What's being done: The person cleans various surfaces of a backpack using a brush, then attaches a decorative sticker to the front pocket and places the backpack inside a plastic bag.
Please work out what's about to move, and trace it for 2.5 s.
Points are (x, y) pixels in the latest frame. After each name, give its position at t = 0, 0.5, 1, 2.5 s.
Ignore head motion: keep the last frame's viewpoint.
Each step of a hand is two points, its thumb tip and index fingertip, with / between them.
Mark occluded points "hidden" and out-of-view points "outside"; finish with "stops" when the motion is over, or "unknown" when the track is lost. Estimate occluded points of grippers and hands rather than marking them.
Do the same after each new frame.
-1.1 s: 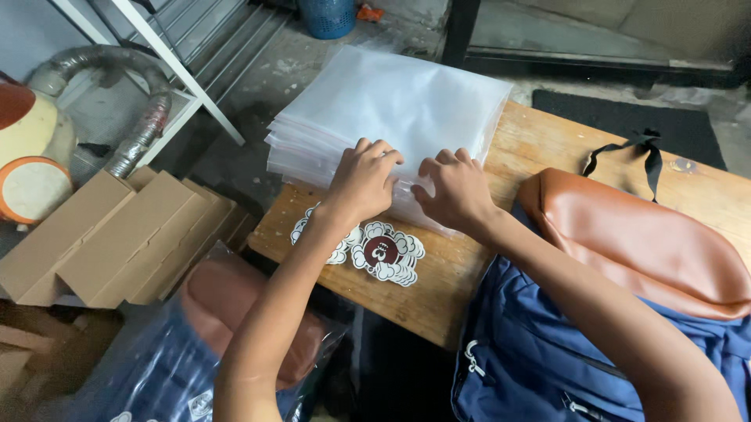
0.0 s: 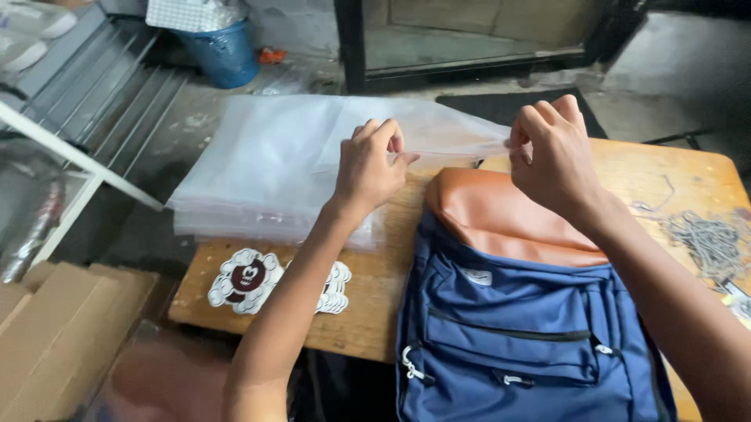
clear plastic bag: (425, 129) (520, 105) (594, 36) (522, 140)
blue backpack with brown leather panel: (519, 299) (519, 299) (519, 299) (523, 279)
left hand: (413, 157)/(397, 152) (458, 154)/(444, 135) (494, 59)/(491, 47) (457, 157)/(444, 151)
right hand: (518, 150)/(522, 143) (623, 167)/(640, 160) (696, 85)/(718, 71) (584, 210)/(621, 189)

